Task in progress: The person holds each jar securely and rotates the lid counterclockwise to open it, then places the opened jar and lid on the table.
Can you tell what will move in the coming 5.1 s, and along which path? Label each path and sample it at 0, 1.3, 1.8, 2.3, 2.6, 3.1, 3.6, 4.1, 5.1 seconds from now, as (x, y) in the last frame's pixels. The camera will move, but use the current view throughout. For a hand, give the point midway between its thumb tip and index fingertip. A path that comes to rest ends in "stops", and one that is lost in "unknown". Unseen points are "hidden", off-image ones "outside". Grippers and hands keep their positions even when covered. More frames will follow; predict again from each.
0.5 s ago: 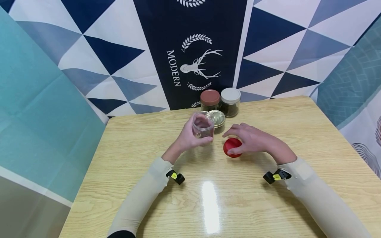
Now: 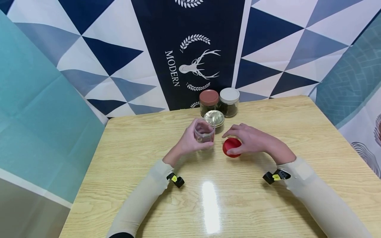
clear open plastic jar: (204, 135) (206, 142) stops
left hand: (217, 134) (219, 141) (216, 132) (212, 128) (209, 129) (198, 131) (197, 132) stops
right hand: (232, 146) (232, 147) (231, 146) (231, 145) (233, 144) (237, 141) (234, 131) (224, 118) (212, 119)

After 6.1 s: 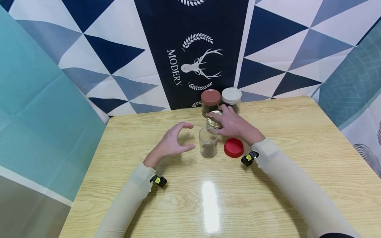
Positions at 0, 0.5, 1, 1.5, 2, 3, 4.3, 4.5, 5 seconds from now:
small clear jar of dark tea leaves: (214, 128) (218, 133) (219, 135) (221, 129) (221, 126) (218, 113) (221, 107) (221, 108) (219, 113)
gold metal lid: (214, 119) (216, 123) (217, 124) (220, 119) (222, 116) (227, 108) (232, 103) (232, 104) (230, 108)
right hand: (215, 123) (216, 125) (217, 125) (220, 120) (223, 116) (227, 109) (233, 101) (233, 101) (232, 105)

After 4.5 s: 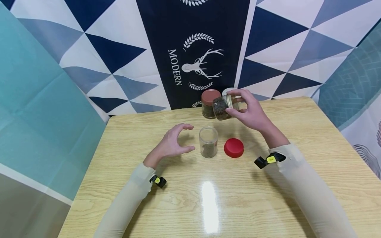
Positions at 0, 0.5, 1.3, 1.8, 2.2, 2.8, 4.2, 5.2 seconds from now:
small clear jar of dark tea leaves: (222, 108) (220, 113) (219, 121) (218, 124) (217, 123) (216, 123) (211, 125) (208, 125)
gold metal lid: (232, 104) (231, 108) (229, 117) (229, 119) (228, 119) (227, 120) (222, 121) (220, 122)
left hand: (200, 137) (200, 137) (200, 137) (200, 136) (200, 127) (206, 124) (221, 125) (220, 124)
right hand: (234, 101) (232, 105) (231, 114) (231, 116) (231, 117) (230, 117) (224, 120) (221, 120)

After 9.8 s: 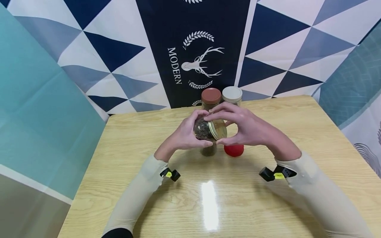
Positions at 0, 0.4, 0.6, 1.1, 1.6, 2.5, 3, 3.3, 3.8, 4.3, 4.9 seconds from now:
right hand: (218, 132) (218, 122) (220, 117) (219, 122) (217, 125) (219, 119) (219, 122) (218, 122) (217, 126) (219, 116) (217, 119)

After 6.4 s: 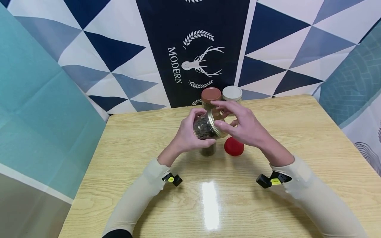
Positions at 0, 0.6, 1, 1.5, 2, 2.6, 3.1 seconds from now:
right hand: (219, 113) (218, 119) (217, 126) (218, 128) (219, 128) (222, 127) (223, 127)

